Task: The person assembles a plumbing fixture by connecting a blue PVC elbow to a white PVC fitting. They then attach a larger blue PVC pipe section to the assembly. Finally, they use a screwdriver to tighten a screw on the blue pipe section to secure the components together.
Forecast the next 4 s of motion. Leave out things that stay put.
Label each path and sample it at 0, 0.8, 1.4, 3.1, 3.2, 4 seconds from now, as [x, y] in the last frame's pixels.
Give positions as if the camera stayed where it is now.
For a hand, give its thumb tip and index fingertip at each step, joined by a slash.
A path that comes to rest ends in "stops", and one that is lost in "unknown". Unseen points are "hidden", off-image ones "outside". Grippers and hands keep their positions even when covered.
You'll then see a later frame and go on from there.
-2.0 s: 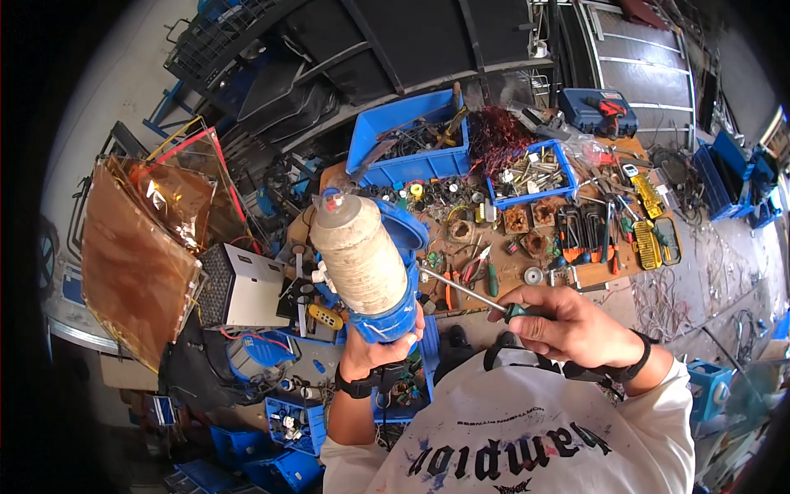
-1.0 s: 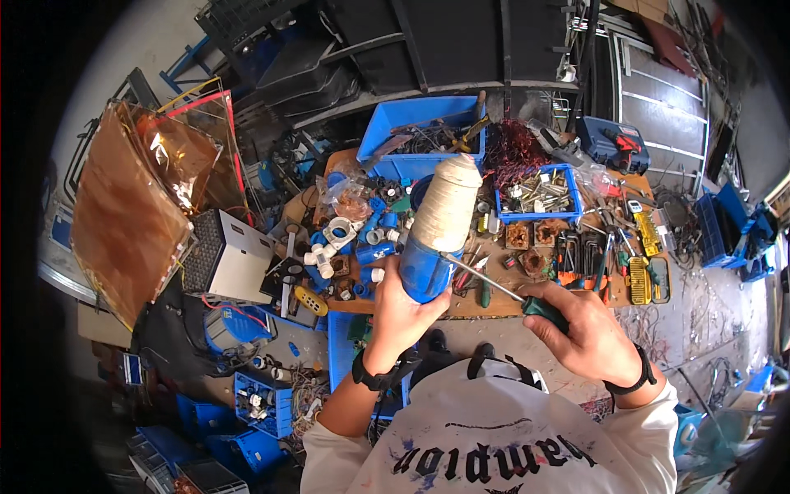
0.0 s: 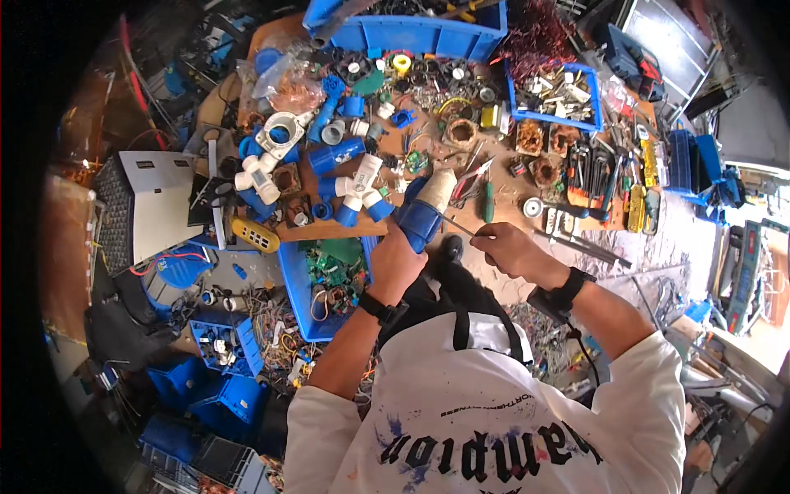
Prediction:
blue and off-white cylindrical connector: [426, 207] [412, 229] [413, 231] [412, 219] stops
long screwdriver with dark green handle: [472, 233] [445, 244] [440, 244] [441, 228] [440, 227] [435, 233]
left hand: [420, 249]/[397, 231] [399, 262]/[385, 241] [402, 265]/[384, 246] [407, 252]/[389, 241] stops
right hand: [474, 239]/[477, 246] [444, 245]/[441, 254] [440, 244]/[438, 253] [440, 229]/[449, 232] [441, 229]/[451, 230] [439, 232]/[432, 242]

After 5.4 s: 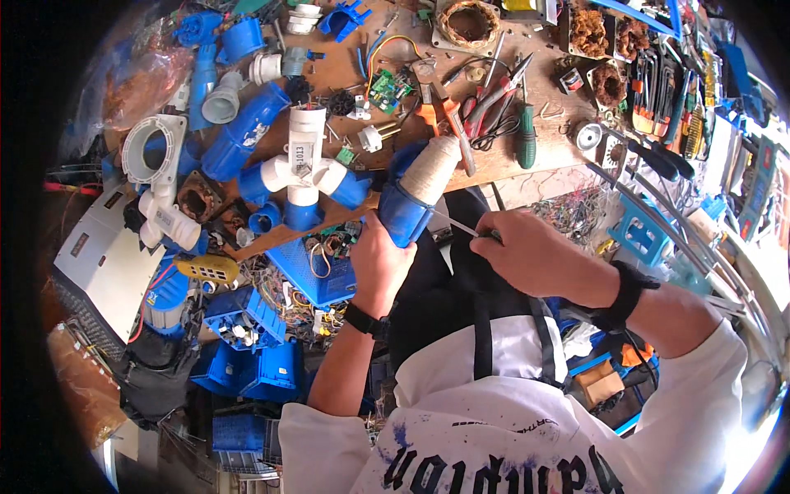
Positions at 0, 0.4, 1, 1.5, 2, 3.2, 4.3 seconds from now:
long screwdriver with dark green handle: [474, 233] [470, 241] [465, 253] [474, 251] [475, 235] [472, 253] [487, 244]
right hand: [478, 242]/[489, 244] [472, 254]/[482, 250] [468, 259]/[459, 271] [477, 261]/[471, 268] [477, 245]/[484, 247] [483, 250]/[463, 263] [496, 260]/[496, 251]

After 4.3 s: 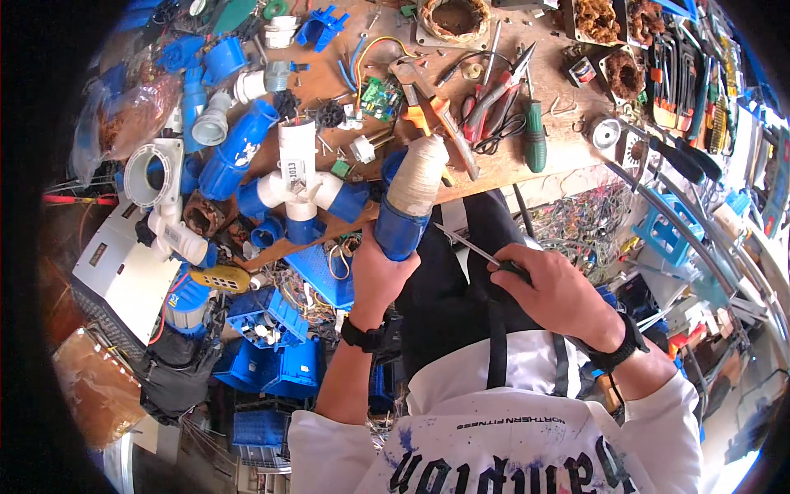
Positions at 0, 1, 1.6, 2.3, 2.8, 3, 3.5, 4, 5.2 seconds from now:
blue and off-white cylindrical connector: [409, 201] [405, 201] [401, 201] [407, 190] [401, 190] [399, 192] [393, 188] [401, 189] [401, 203]
long screwdriver with dark green handle: [490, 258] [476, 248] [463, 247] [442, 233] [446, 242] [450, 244] [450, 234] [445, 239] [468, 256]
left hand: [415, 249]/[386, 224] [413, 252]/[388, 227] [409, 252]/[384, 226] [419, 243]/[395, 225] [421, 241]/[395, 226] [419, 244]/[393, 227] [415, 243]/[398, 234] [421, 245]/[397, 231] [415, 243]/[386, 226]
right hand: [498, 276]/[501, 265] [486, 265]/[490, 253] [466, 258]/[474, 254] [440, 253]/[453, 255] [451, 239]/[444, 263] [457, 242]/[448, 265] [451, 253]/[462, 243] [441, 249]/[444, 267] [477, 265]/[466, 278]

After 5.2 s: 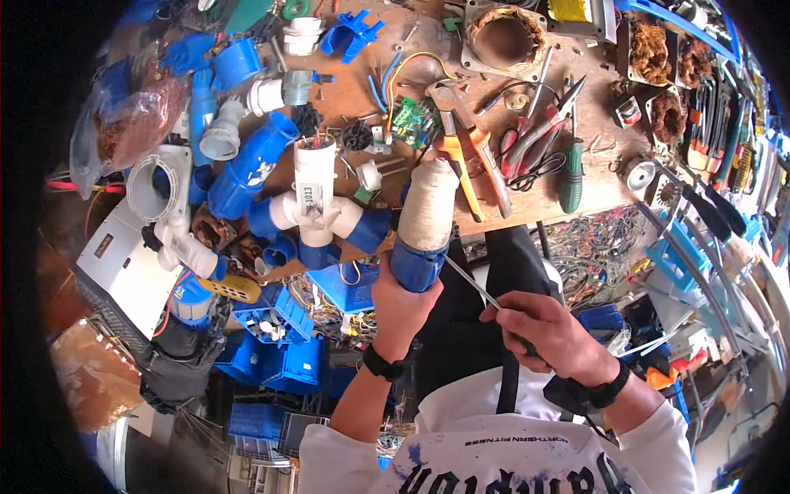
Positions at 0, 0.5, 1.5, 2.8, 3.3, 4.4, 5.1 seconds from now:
blue and off-white cylindrical connector: [423, 231] [423, 236] [421, 241] [417, 231] [416, 225] [409, 217] [413, 209]
long screwdriver with dark green handle: [492, 301] [494, 304] [497, 301] [498, 273] [488, 283] [490, 268] [485, 267]
right hand: [501, 313]/[488, 322] [504, 311]/[487, 325] [507, 302]/[489, 324] [511, 297]/[515, 287] [492, 295]/[488, 306] [503, 290]/[507, 273] [491, 269]/[485, 289]

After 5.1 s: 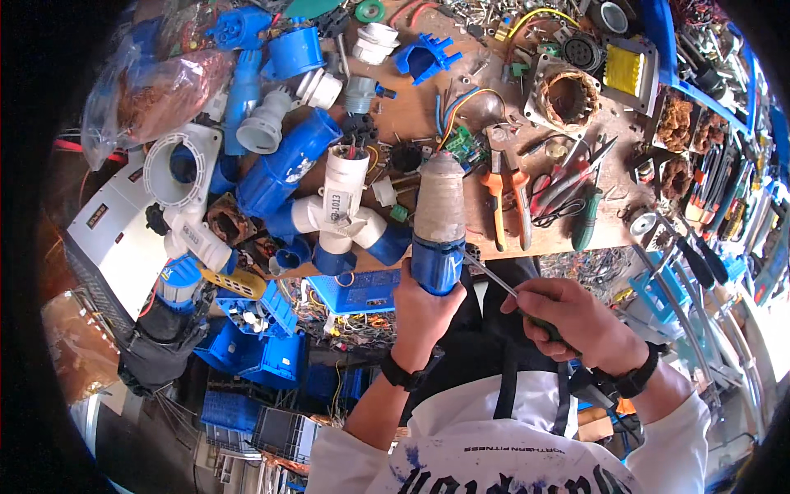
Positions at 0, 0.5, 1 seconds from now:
right hand: [519, 297]/[509, 313] [529, 292]/[499, 313] [534, 300]/[528, 301]

